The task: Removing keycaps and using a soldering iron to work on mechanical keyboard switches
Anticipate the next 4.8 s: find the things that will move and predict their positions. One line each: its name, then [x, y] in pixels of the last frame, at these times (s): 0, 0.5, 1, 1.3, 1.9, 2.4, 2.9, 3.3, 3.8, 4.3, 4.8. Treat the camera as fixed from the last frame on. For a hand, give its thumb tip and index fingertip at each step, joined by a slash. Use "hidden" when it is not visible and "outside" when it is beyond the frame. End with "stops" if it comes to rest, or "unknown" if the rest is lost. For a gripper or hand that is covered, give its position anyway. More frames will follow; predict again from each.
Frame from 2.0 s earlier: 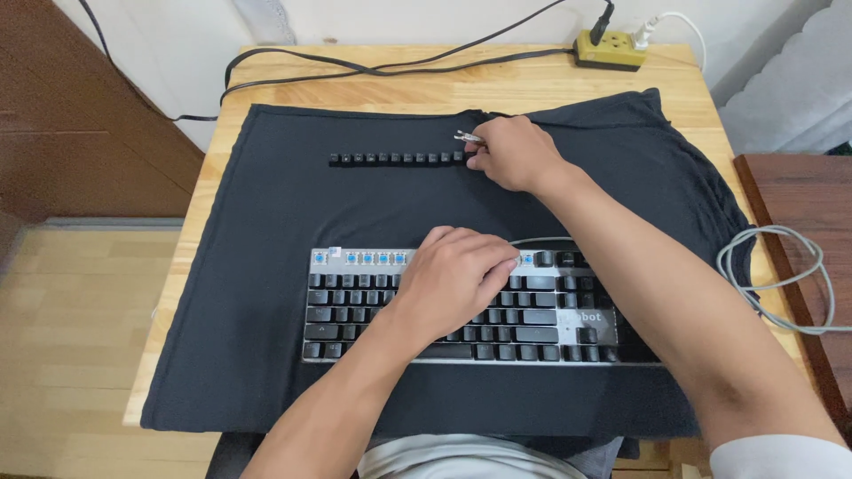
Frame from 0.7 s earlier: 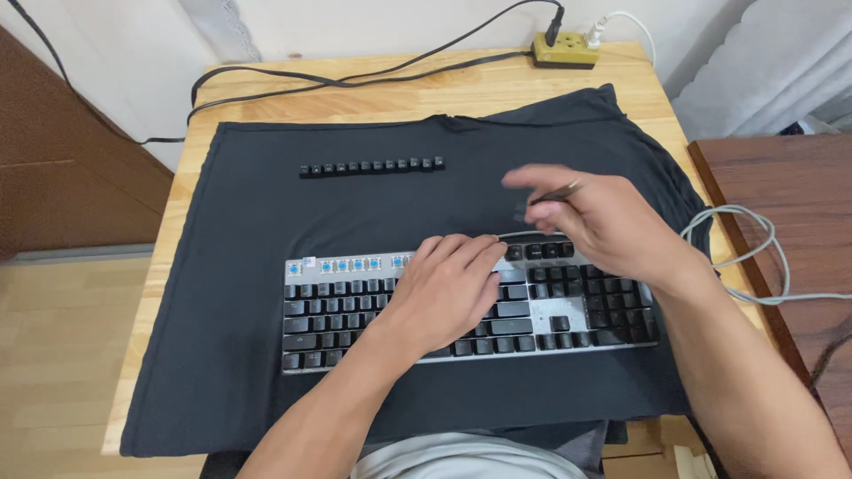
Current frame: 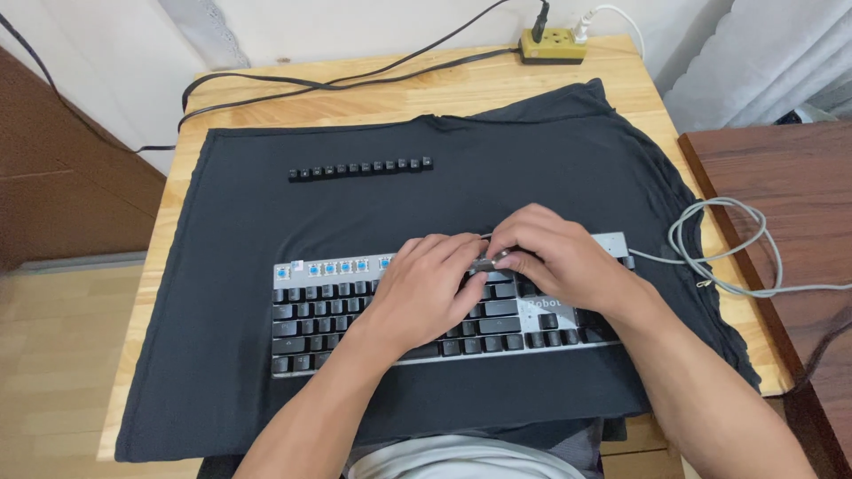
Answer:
metal keycap puller: [493, 262] [508, 243] [548, 220] [516, 241] [521, 250] [536, 254] [513, 266] [469, 199] [432, 143] [428, 144] [538, 204]
black keycap: hidden hidden [496, 239] [482, 256] [474, 251] [468, 247] [478, 246] [490, 158] [438, 159] stops
left hand: [484, 275]/[484, 247] [485, 275]/[483, 248] [483, 275]/[486, 242] [489, 270]/[480, 250] [472, 264]/[477, 233] [465, 258]/[470, 235] [469, 259]/[470, 242] [482, 272]/[484, 251] [478, 275]/[482, 251] [477, 275]/[481, 250] [495, 275]/[508, 243]
right hand: [495, 258]/[490, 257] [497, 252]/[497, 251] [511, 232]/[511, 231] [497, 246]/[489, 246] [487, 247]/[486, 241] [509, 241]/[509, 248] [481, 249]/[475, 233] [497, 162]/[492, 144] [443, 160]/[443, 152] [437, 164]/[438, 145] [522, 197]/[519, 184]

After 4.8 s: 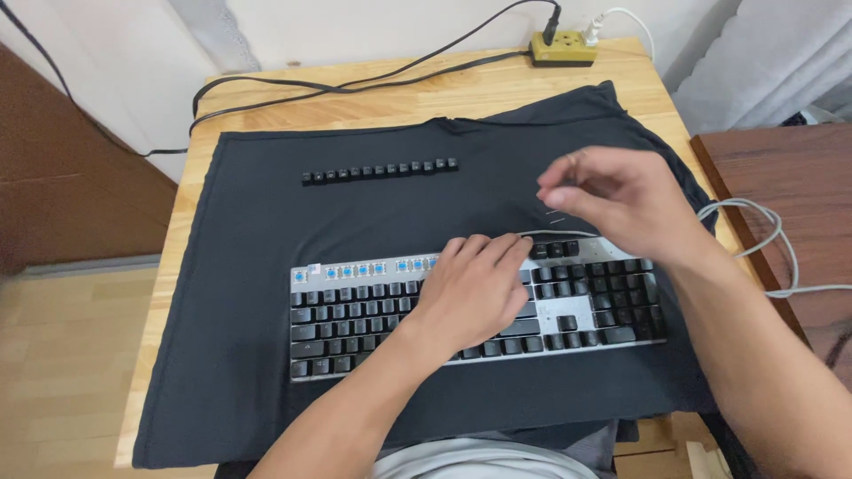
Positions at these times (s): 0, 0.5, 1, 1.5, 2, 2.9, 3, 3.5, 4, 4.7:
metal keycap puller: [562, 206] [573, 231] [569, 232] [563, 232] [574, 245] [595, 246] [603, 250] [556, 247] [543, 174] [462, 146]
black keycap: [539, 250] [539, 250] [540, 250] [541, 250] [524, 254] [522, 244] [522, 244] [529, 242] [523, 172] [463, 161]
left hand: [516, 277]/[528, 245] [518, 277]/[527, 247] [532, 268]/[533, 242] [532, 268]/[532, 242] [539, 265]/[534, 238] [524, 253]/[531, 226] [528, 250]/[534, 226] [516, 254]/[524, 223] [535, 270]/[540, 252] [531, 271]/[535, 255]
right hand: [545, 199]/[542, 186] [545, 246]/[544, 233] [549, 248]/[545, 243] [551, 239]/[550, 247] [548, 243]/[542, 248] [555, 234]/[553, 240] [584, 232]/[576, 257] [540, 244]/[535, 233] [531, 181]/[524, 163] [464, 168]/[477, 167]

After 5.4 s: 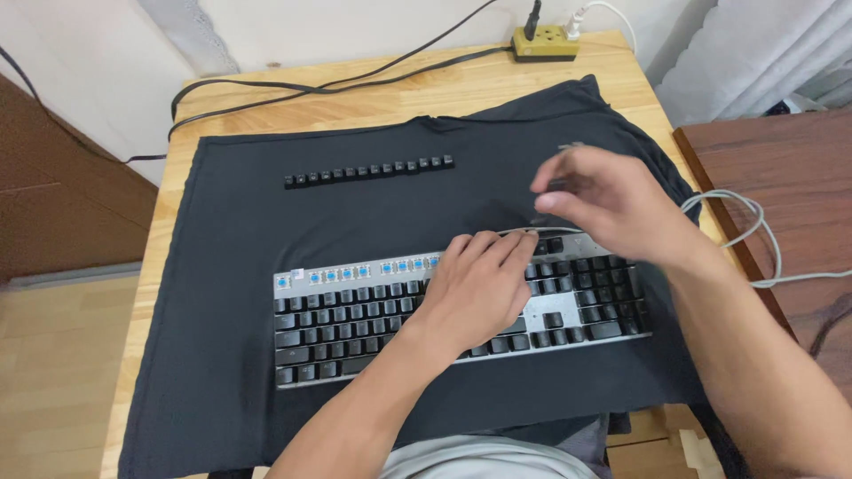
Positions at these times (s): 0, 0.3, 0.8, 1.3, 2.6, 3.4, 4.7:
metal keycap puller: [559, 184] [595, 201] [547, 250] [555, 236] [567, 231] [563, 257] [457, 141]
black keycap: [541, 246] [541, 246] hidden hidden [519, 254] [518, 243] [459, 159]
left hand: [519, 274]/[534, 240] [518, 272]/[530, 240] [524, 270]/[523, 240] [523, 270]/[523, 241] [533, 264]/[524, 246] [510, 256]/[515, 225] [517, 281]/[536, 256]
right hand: [536, 203]/[530, 190] [563, 219]/[564, 207] [542, 243]/[527, 246] [540, 240]/[536, 240] [540, 239]/[535, 236] [532, 247]/[524, 234] [465, 164]/[468, 155]

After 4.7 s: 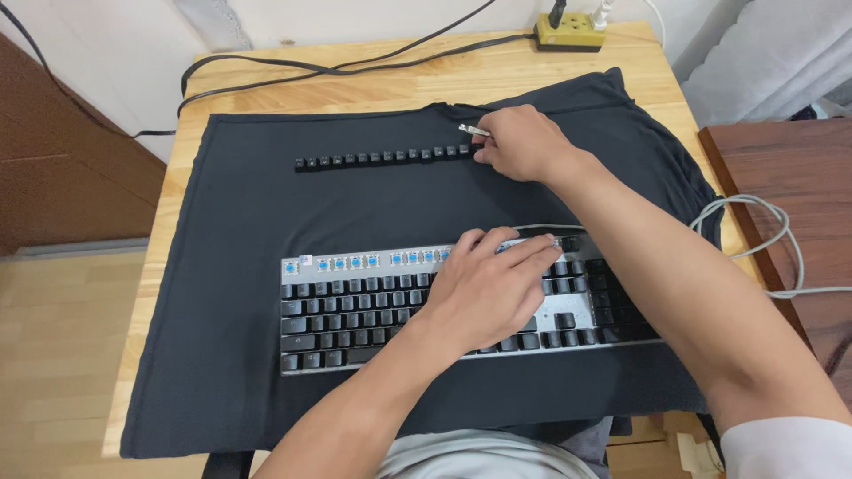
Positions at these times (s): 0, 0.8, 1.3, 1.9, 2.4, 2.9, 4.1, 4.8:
metal keycap puller: [475, 130] [637, 184] [620, 221] [585, 249] [588, 246] [631, 232] [603, 270] [599, 205]
black keycap: [570, 243] [570, 243] [570, 243] hidden hidden [574, 244] [542, 253] [563, 190]
left hand: [534, 278]/[554, 254] [538, 278]/[552, 262] [548, 278]/[556, 256] [550, 282]/[557, 256] [551, 283]/[557, 258] [558, 281]/[557, 241] [539, 261]/[549, 239] [540, 266]/[550, 229]
right hand: [482, 155]/[486, 145] [616, 203]/[614, 188] [588, 239]/[590, 225] [575, 244]/[565, 242] [577, 238]/[569, 234] [583, 240]/[585, 243] [587, 251]/[569, 261] [567, 203]/[566, 181]

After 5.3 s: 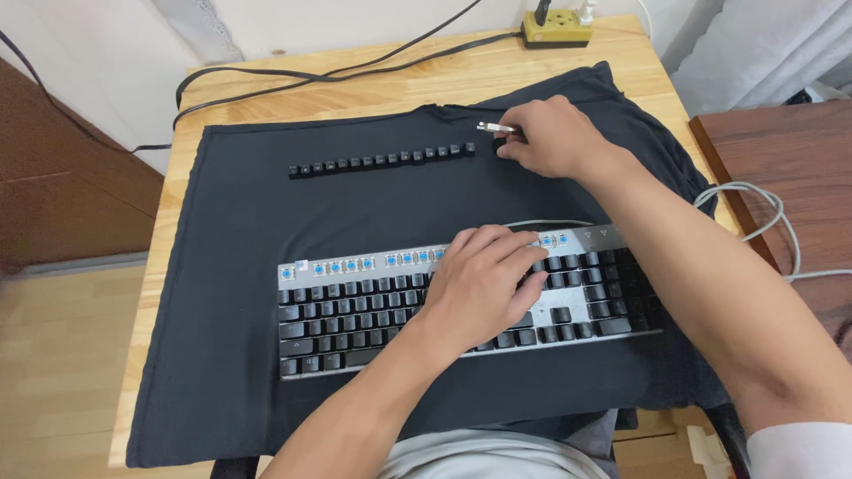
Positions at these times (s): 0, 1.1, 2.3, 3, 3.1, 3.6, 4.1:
metal keycap puller: [499, 128] [487, 120] [730, 209] [682, 246] [673, 248] [739, 225] [681, 238]
black keycap: hidden hidden [652, 252] [661, 251] [662, 251] [669, 250] [620, 248]
left hand: [541, 272]/[542, 253] [537, 273]/[541, 254] [645, 272]/[639, 244] [639, 272]/[628, 241] [636, 273]/[625, 241] [639, 272]/[626, 241] [633, 262]/[627, 237]
right hand: [505, 149]/[504, 136] [482, 151]/[486, 127] [709, 214]/[719, 206] [640, 245]/[649, 241] [643, 248]/[651, 253] [688, 226]/[683, 224] [640, 238]/[644, 235]

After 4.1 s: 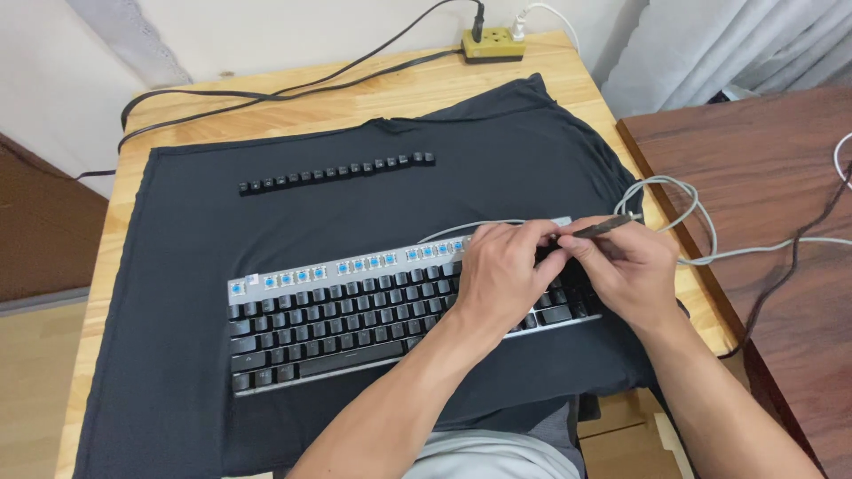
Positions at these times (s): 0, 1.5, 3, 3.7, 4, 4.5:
metal keycap puller: [599, 228] [559, 164] [603, 191] [585, 247] [587, 229] [587, 240]
black keycap: [550, 241] [528, 168] [496, 158] stops
left hand: [564, 254]/[555, 231] [546, 254]/[538, 221] [543, 256]/[540, 242] [562, 275]/[548, 235] stops
right hand: [565, 230]/[568, 228] [531, 175]/[532, 159] [579, 217]/[583, 210] [561, 241]/[555, 245] [566, 234]/[566, 233] [564, 236]/[560, 245]

